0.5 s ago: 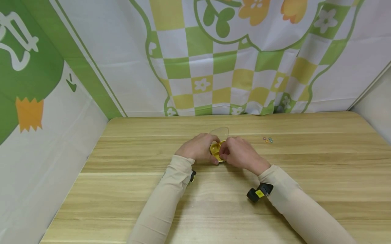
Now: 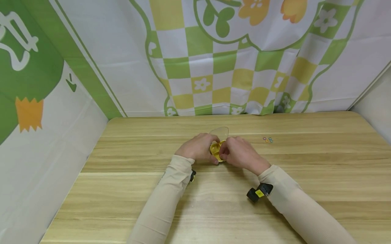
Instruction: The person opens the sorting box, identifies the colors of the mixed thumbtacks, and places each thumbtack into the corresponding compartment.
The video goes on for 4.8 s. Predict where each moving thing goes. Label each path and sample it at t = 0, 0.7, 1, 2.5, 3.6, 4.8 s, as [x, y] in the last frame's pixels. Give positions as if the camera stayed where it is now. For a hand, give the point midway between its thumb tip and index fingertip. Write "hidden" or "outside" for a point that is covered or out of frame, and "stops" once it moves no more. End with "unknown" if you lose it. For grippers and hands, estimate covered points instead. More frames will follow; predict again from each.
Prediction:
right hand: [215, 154] [215, 154] [217, 152] [244, 138] [258, 139] [259, 139]

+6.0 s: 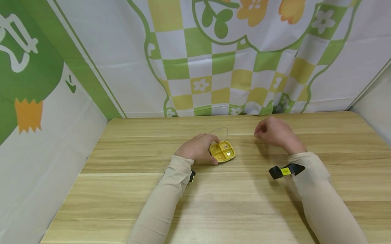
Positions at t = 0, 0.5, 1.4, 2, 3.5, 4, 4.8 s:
orange thumbtack: hidden hidden [233, 146] hidden hidden hidden [222, 157]
right hand: [250, 134] [244, 137] [229, 145] [222, 149] [216, 156] [216, 155] [219, 151]

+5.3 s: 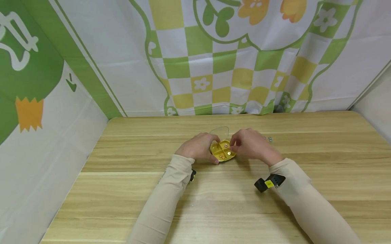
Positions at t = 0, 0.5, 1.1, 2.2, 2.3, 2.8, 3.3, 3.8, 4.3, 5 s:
right hand: [224, 147] [232, 141] [244, 135] [260, 139] [261, 139] [264, 140] [266, 140] [267, 140] [266, 139] [254, 136]

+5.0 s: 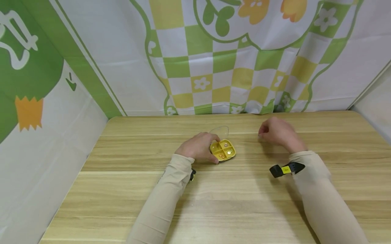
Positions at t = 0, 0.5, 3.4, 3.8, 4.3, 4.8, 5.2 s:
right hand: [253, 136] [244, 137] unknown

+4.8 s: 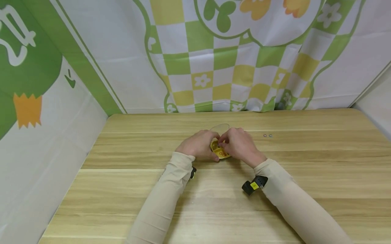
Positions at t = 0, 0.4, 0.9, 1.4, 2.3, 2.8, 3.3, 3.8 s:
right hand: [214, 143] [214, 143] [216, 143] [228, 137] [256, 128] [263, 132] [264, 134] [265, 134]

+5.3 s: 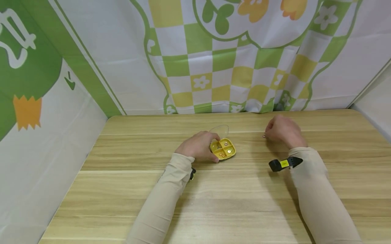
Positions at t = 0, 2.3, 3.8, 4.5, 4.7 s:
right hand: [259, 134] [218, 143] [214, 144] [216, 143] [220, 142]

